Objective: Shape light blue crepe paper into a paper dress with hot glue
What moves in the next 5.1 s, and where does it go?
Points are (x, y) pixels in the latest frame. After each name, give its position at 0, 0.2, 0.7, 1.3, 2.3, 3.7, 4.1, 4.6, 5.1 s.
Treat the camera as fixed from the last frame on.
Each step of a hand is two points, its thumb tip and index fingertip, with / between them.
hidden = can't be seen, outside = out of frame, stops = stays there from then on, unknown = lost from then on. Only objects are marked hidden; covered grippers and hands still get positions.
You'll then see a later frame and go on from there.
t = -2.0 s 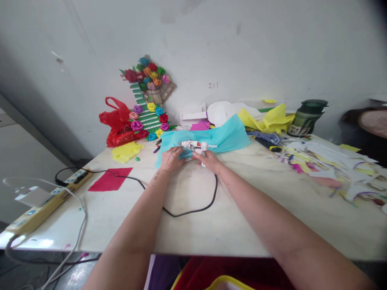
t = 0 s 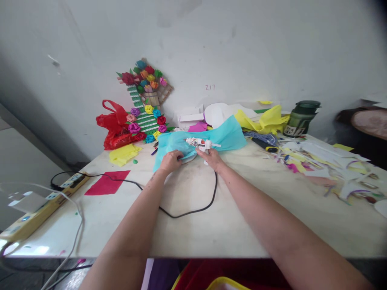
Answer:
white hot glue gun: (201, 144) (202, 143) (203, 143) (203, 143) (203, 142) (203, 151) (199, 153) (196, 154) (195, 157)
left hand: (179, 161)/(183, 158) (180, 161)/(184, 158) (180, 162)/(186, 156) (184, 163)/(188, 156) (193, 153)/(191, 148) (181, 152)/(180, 155) stops
right hand: (197, 150)/(196, 151) (198, 149)/(197, 149) (199, 149)/(197, 146) (198, 149)/(197, 147) (199, 149)/(197, 146) (202, 159)/(204, 163) (197, 162)/(201, 163) (193, 163)/(195, 161) (193, 163)/(193, 159)

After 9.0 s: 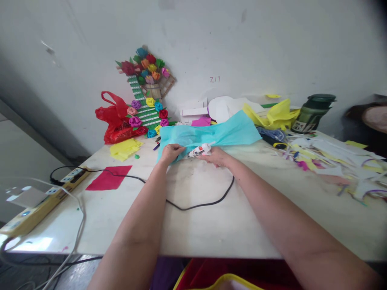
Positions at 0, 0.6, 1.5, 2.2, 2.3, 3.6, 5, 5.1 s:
right hand: (198, 157)/(201, 157) (199, 156)/(205, 158) (201, 155)/(207, 157) stops

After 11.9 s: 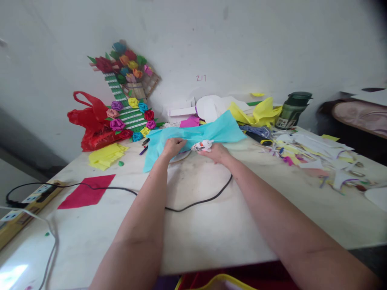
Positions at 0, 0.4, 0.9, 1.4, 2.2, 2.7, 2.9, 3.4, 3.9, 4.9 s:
white hot glue gun: (204, 146) (210, 141) (235, 144) (243, 154) stops
left hand: (186, 141)/(182, 148) (186, 142)/(184, 148) (191, 145)/(187, 144) (193, 141)/(188, 143) (175, 159)/(171, 153) (172, 159)/(172, 160) (173, 160)/(173, 161) (172, 163)/(175, 165) (173, 163)/(175, 165) (173, 166)/(175, 168)
right hand: (198, 153)/(204, 154) (203, 149)/(208, 151) (233, 149)/(239, 147) (243, 158)/(247, 155) (191, 150)/(184, 144) (192, 150)/(187, 150) (193, 151)/(187, 151) (194, 154)/(189, 157) (189, 160)/(183, 157) (190, 161)/(187, 163)

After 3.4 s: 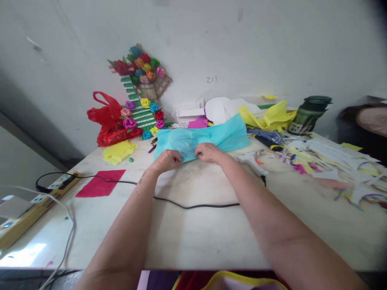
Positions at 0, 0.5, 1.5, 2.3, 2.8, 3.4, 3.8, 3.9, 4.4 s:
left hand: (179, 163)/(181, 164) (179, 162)/(182, 164) (179, 165)/(181, 167) (182, 162)/(182, 164) (189, 154)/(195, 149) (193, 157)/(198, 152) (195, 159)/(200, 153) (195, 159)/(200, 153) (188, 152)/(193, 142)
right hand: (201, 155)/(195, 158) (195, 161)/(189, 157) (196, 161)/(193, 164) (199, 155)/(195, 157) (202, 153)/(198, 153) (202, 157)/(200, 155) stops

